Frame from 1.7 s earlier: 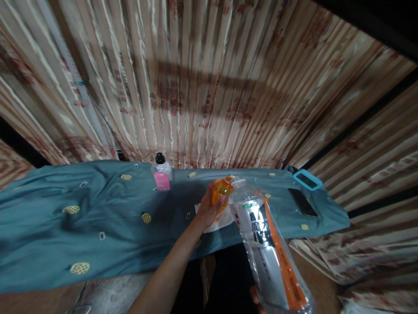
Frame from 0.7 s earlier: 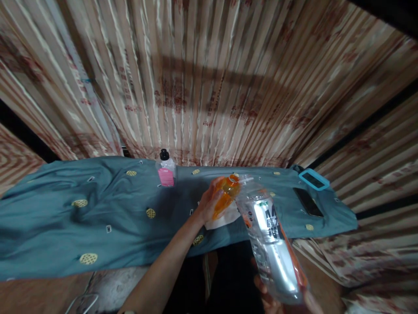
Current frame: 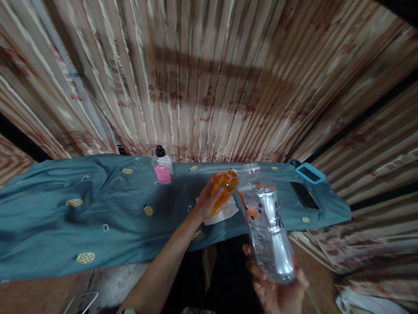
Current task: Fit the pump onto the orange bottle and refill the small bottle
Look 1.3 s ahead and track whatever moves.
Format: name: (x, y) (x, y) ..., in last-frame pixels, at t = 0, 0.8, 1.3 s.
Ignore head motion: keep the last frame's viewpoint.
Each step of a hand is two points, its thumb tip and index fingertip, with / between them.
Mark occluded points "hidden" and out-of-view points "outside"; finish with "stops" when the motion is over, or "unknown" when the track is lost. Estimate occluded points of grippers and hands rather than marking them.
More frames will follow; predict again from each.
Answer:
large clear bottle with silver and orange label: (266, 227) (263, 207) (261, 215)
left hand: (223, 186)/(223, 176) (226, 190)/(220, 172) (229, 194)/(225, 175)
right hand: (300, 268)/(263, 240) (278, 243)/(238, 221) (284, 252)/(242, 231)

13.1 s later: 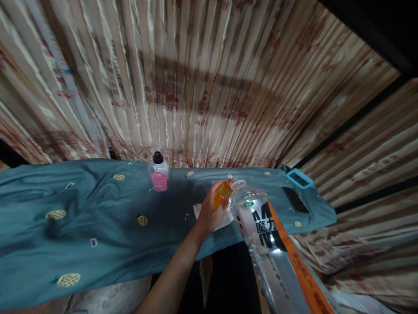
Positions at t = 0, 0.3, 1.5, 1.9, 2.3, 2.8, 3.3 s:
large clear bottle with silver and orange label: hidden hidden hidden (264, 256) (260, 250) (226, 246) (176, 235)
translucent orange bottle: (222, 194) (222, 195) (224, 197) (226, 203) stops
left hand: (227, 198)/(224, 184) (228, 199)/(224, 184) (225, 197)/(223, 183) (224, 196)/(223, 184) (227, 199)/(222, 180) (188, 224)/(194, 203) (181, 238)/(173, 228)

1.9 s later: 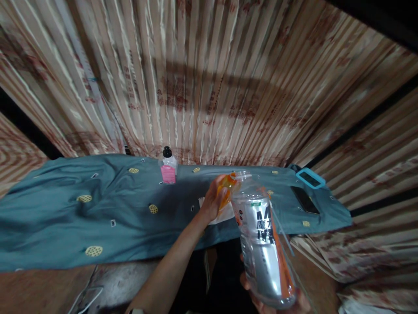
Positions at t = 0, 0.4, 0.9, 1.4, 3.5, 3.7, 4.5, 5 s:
large clear bottle with silver and orange label: (263, 242) (259, 237) (224, 232) (181, 219) (164, 201) stops
orange pump with long tube: (266, 197) (266, 197) (266, 197) (266, 197) (299, 220) (302, 213) (319, 169) (325, 150)
left hand: (226, 186)/(227, 177) (228, 189)/(225, 174) (192, 209)/(199, 193) (186, 221)/(179, 214) (159, 245)/(156, 244) (193, 244)/(193, 233) (232, 205)/(219, 182) (228, 203)/(219, 185)
right hand: (300, 287)/(265, 244) (295, 283)/(257, 249) (256, 267)/(233, 247) (197, 262)/(193, 224) (295, 222)/(295, 224) unknown

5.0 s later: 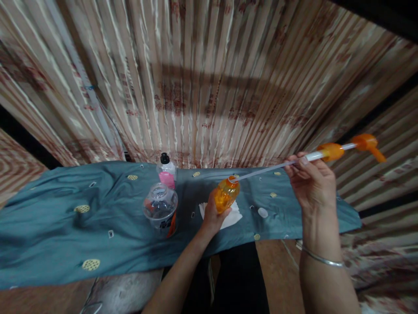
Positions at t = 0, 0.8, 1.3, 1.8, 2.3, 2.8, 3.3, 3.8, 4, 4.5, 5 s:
orange pump with long tube: (330, 153) (240, 172) (239, 175) (237, 175) (237, 175) (237, 175) (237, 176) (238, 176) (237, 176) (240, 176) (242, 177)
right hand: (299, 161)/(300, 157) (228, 184)/(233, 173) (230, 187)/(231, 178) (232, 190)/(229, 180) (231, 188)/(230, 182) (225, 184)/(230, 179) (228, 184)/(232, 175) (230, 187)/(230, 176) (228, 189)/(231, 174) (233, 189)/(232, 175) (236, 193)/(232, 180)

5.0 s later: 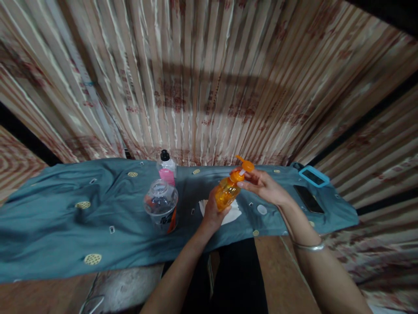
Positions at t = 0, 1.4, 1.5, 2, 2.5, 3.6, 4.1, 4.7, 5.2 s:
right hand: (235, 189)/(231, 176) (235, 189)/(229, 180) (235, 189)/(229, 181) (232, 188)/(228, 176) (231, 186)/(230, 177) (228, 182)/(229, 176) (226, 177)/(233, 174) (226, 179)/(232, 175) (228, 181)/(230, 176)

